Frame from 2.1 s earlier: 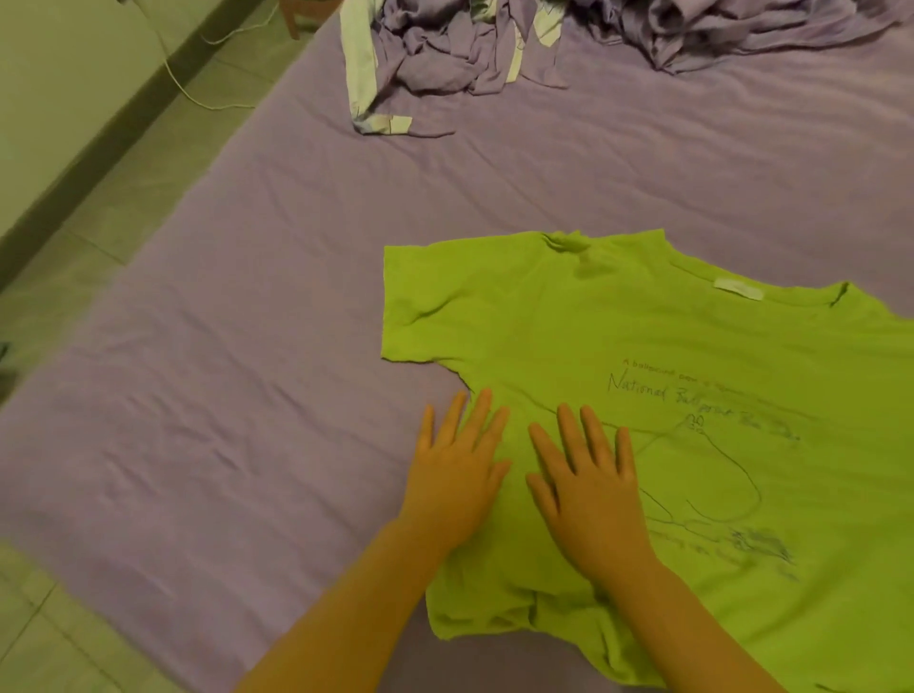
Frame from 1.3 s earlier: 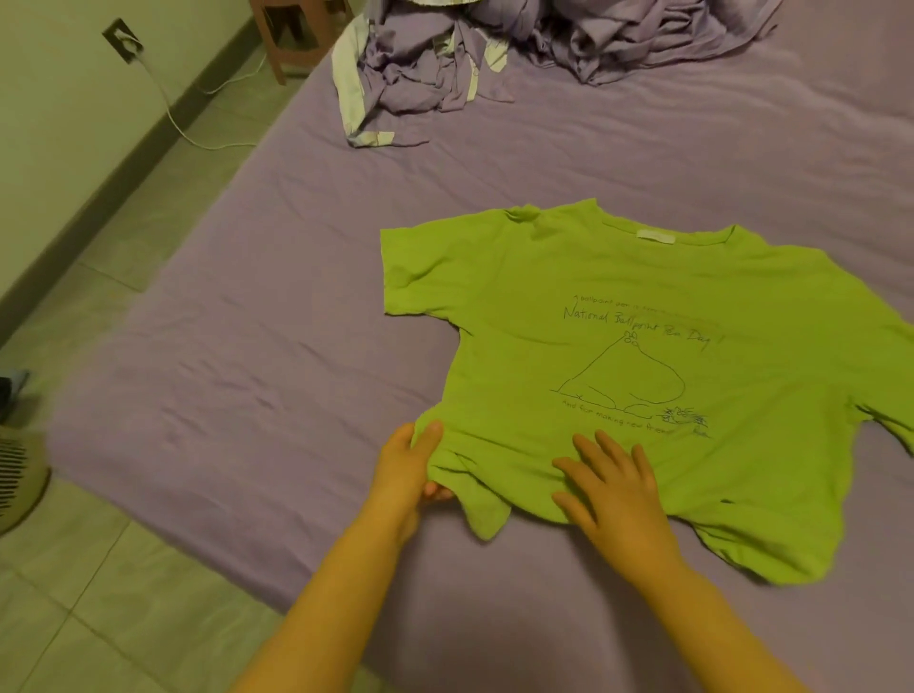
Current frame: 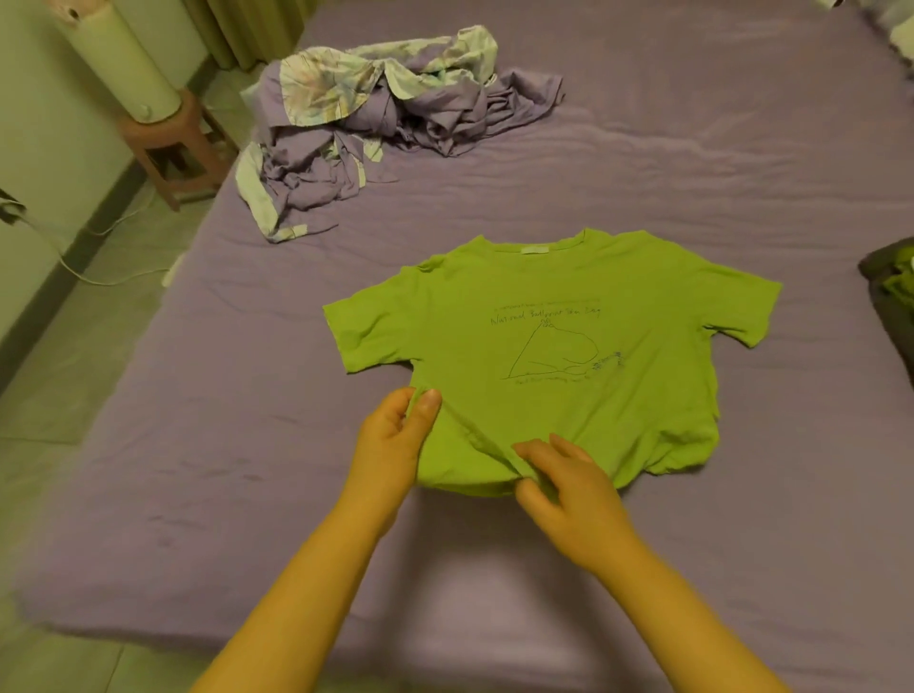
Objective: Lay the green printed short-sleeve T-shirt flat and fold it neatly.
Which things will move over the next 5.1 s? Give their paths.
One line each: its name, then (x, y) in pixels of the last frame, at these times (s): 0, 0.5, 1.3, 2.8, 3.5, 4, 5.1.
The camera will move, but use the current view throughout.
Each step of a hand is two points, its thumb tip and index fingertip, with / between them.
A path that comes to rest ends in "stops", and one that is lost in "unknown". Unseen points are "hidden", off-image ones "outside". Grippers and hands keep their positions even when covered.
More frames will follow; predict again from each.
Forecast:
green printed T-shirt: (557, 357) (570, 378) (586, 374) (601, 374) (626, 412) (603, 417) (592, 426)
left hand: (435, 395)/(444, 411) (447, 430)/(458, 442) (597, 542)/(582, 513) (576, 454)/(561, 473) (584, 613)/(604, 586) (690, 614)/(685, 572) (441, 565)/(443, 548)
right hand: (518, 479)/(507, 453) (548, 529)/(544, 523) (589, 541)/(578, 505) (752, 546)/(762, 521) (900, 643)/(874, 625) (810, 624)/(795, 587) (521, 576)/(506, 539)

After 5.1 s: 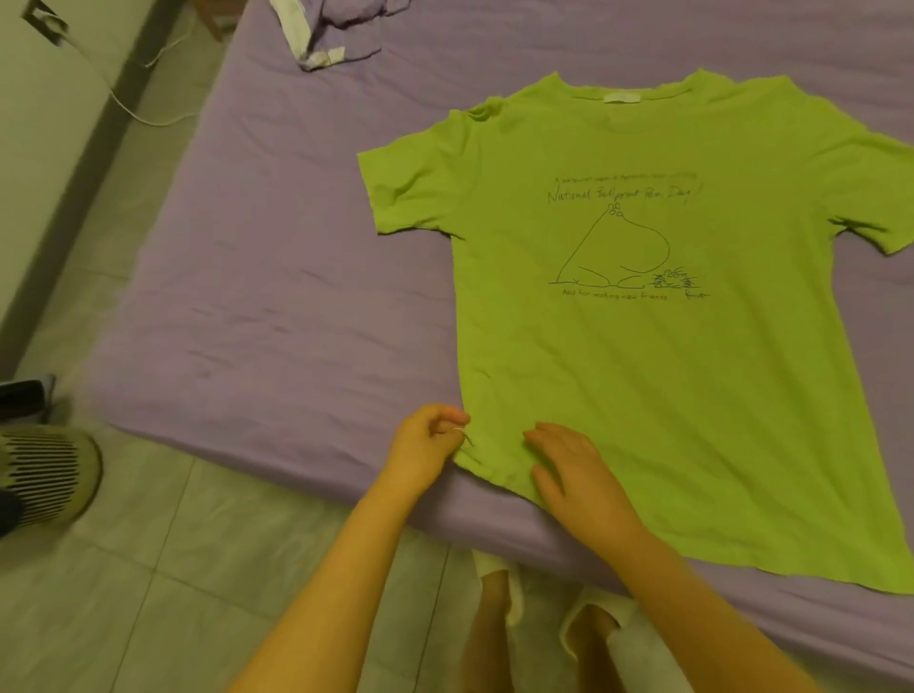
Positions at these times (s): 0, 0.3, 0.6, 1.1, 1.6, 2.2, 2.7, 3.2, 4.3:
green printed T-shirt: (650, 321) (641, 331) (642, 329) (644, 323) (629, 312) (623, 252) (643, 209) (652, 187) (625, 225)
left hand: (453, 438)/(459, 423) (435, 485)/(442, 481) (455, 467)/(449, 459) (572, 478)/(577, 456) (713, 373)/(719, 341) (753, 257)/(765, 214) (817, 218)/(809, 129) (751, 112)/(770, 140) (498, 227)/(490, 193)
right hand: (533, 462)/(524, 425) (496, 520)/(472, 468) (562, 473)/(542, 431) (683, 515)/(653, 494) (805, 392)/(786, 349) (825, 245)/(830, 240) (886, 197)/(902, 205) (820, 99)/(813, 97) (551, 215)/(560, 168)

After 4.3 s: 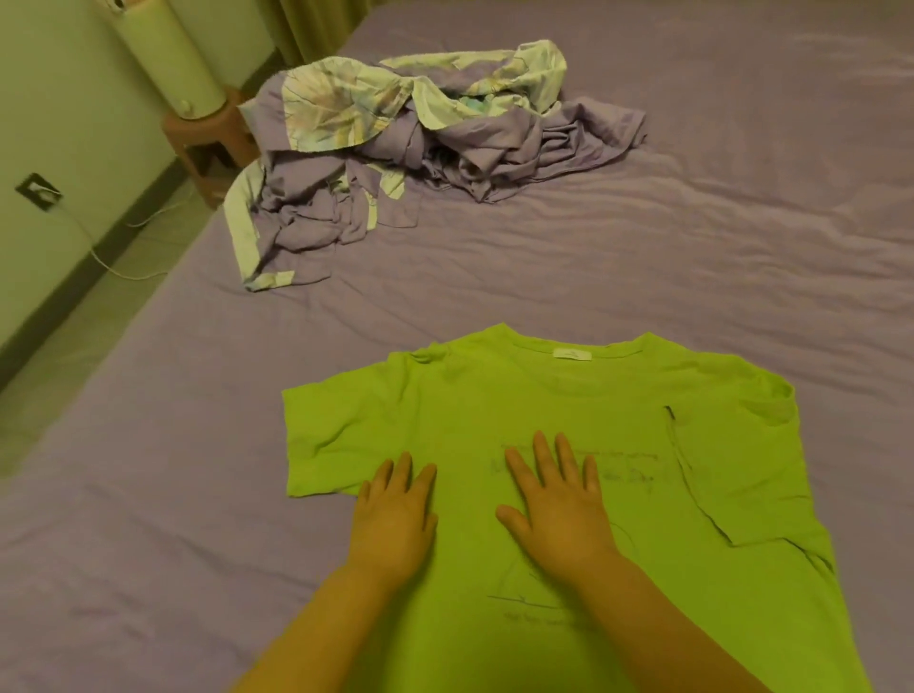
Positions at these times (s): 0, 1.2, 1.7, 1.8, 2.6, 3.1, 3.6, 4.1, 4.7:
green printed T-shirt: (586, 522) (553, 492) (600, 533) (603, 537) (612, 670) (605, 690) outside (614, 616) (610, 531)
left hand: (434, 503)/(429, 453) (398, 373)/(398, 367) (473, 475)/(464, 423) (475, 485)/(465, 436) outside outside outside outside/(519, 677) (489, 481)/(482, 477)
right hand: (497, 500)/(508, 439) (444, 417)/(449, 406) (496, 506)/(496, 458) (506, 524)/(507, 475) outside outside outside outside/(688, 680) (669, 566)/(661, 530)

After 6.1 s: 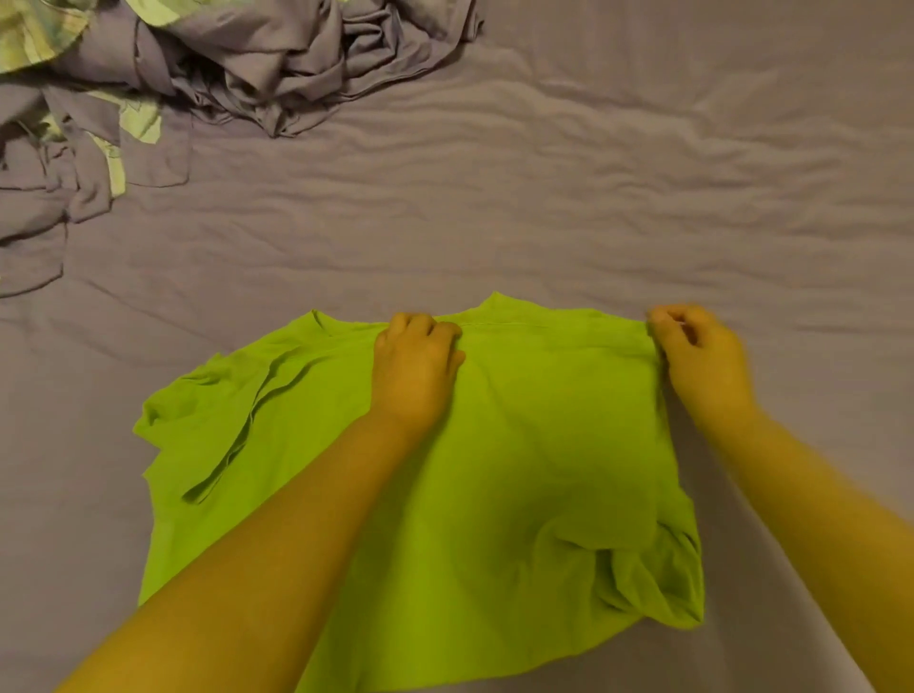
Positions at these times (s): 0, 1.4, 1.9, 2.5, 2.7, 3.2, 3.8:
green printed T-shirt: (436, 493) (422, 497) (450, 549) (505, 630) (515, 624) (537, 604) (544, 613)
left hand: (461, 345)/(454, 323) (598, 577)/(564, 526) outside/(558, 677) outside outside outside outside
right hand: (652, 317)/(645, 315) (672, 598)/(678, 559) outside (771, 567)/(779, 553) (795, 533)/(791, 534) (800, 608)/(832, 586) outside

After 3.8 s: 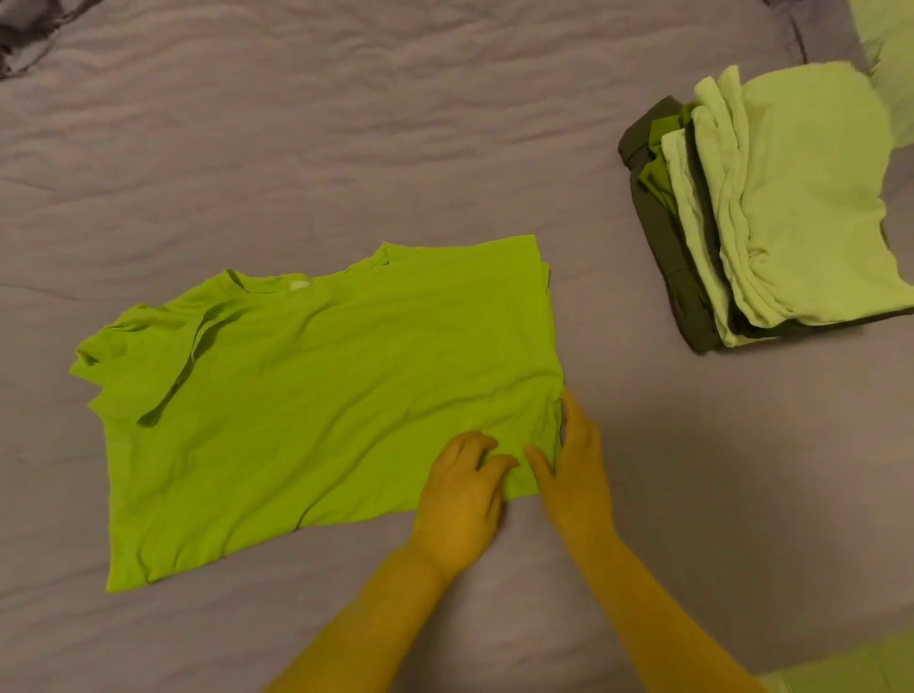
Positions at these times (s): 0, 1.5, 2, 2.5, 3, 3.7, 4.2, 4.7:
green printed T-shirt: (336, 400) (290, 410) (297, 434) (298, 435) (280, 444) (404, 417) (446, 417) (430, 406)
left hand: (493, 491)/(505, 470) (142, 440)/(125, 429) (114, 504)/(125, 491) (88, 444)/(108, 430) (98, 371)/(81, 376) (340, 281)/(350, 261) (489, 290)/(481, 257) (386, 471)/(367, 416)
right hand: (529, 442)/(563, 401) (178, 396)/(170, 351) (165, 561)/(213, 524) outside/(142, 597) (181, 530)/(151, 570) (486, 486)/(489, 482) (548, 502)/(552, 496) (516, 471)/(534, 460)

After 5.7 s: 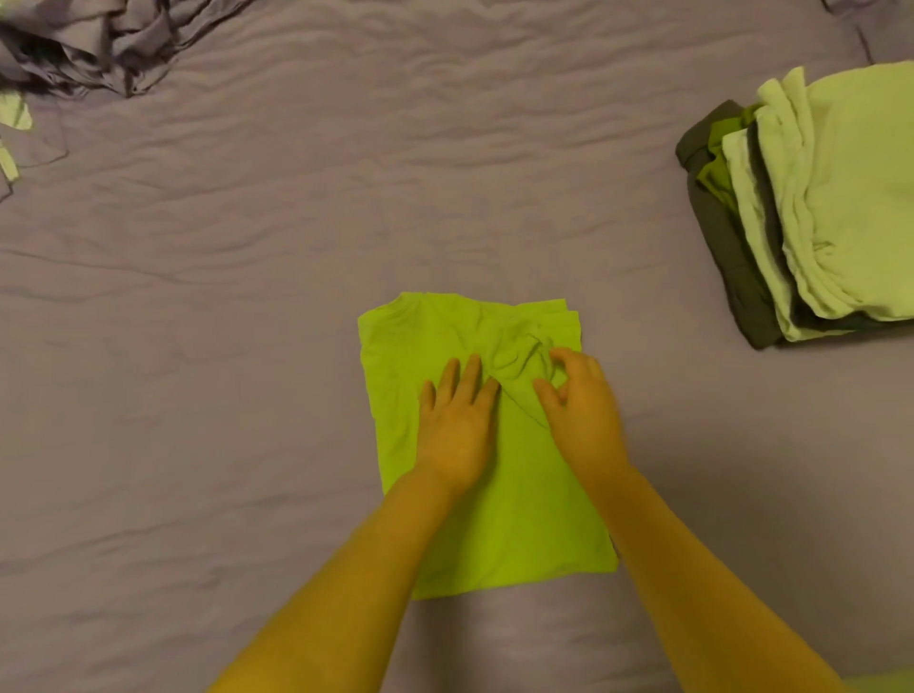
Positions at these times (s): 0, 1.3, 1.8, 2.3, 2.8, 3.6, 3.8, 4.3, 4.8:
green printed T-shirt: (493, 443) (482, 437) (485, 446) (466, 393) (476, 370) (482, 383) (510, 409) hidden outside
left hand: (490, 407)/(491, 368) (491, 496)/(481, 429) (413, 552)/(377, 509) (354, 413)/(368, 401) (394, 351)/(362, 325) (393, 344)/(401, 340) (387, 331)/(406, 331) unknown
right hand: (538, 380)/(553, 352) (552, 482)/(585, 435) (587, 533)/(607, 522) (598, 399)/(585, 388) (537, 340)/(562, 305) (488, 368)/(489, 358) (541, 392)/(521, 367) unknown

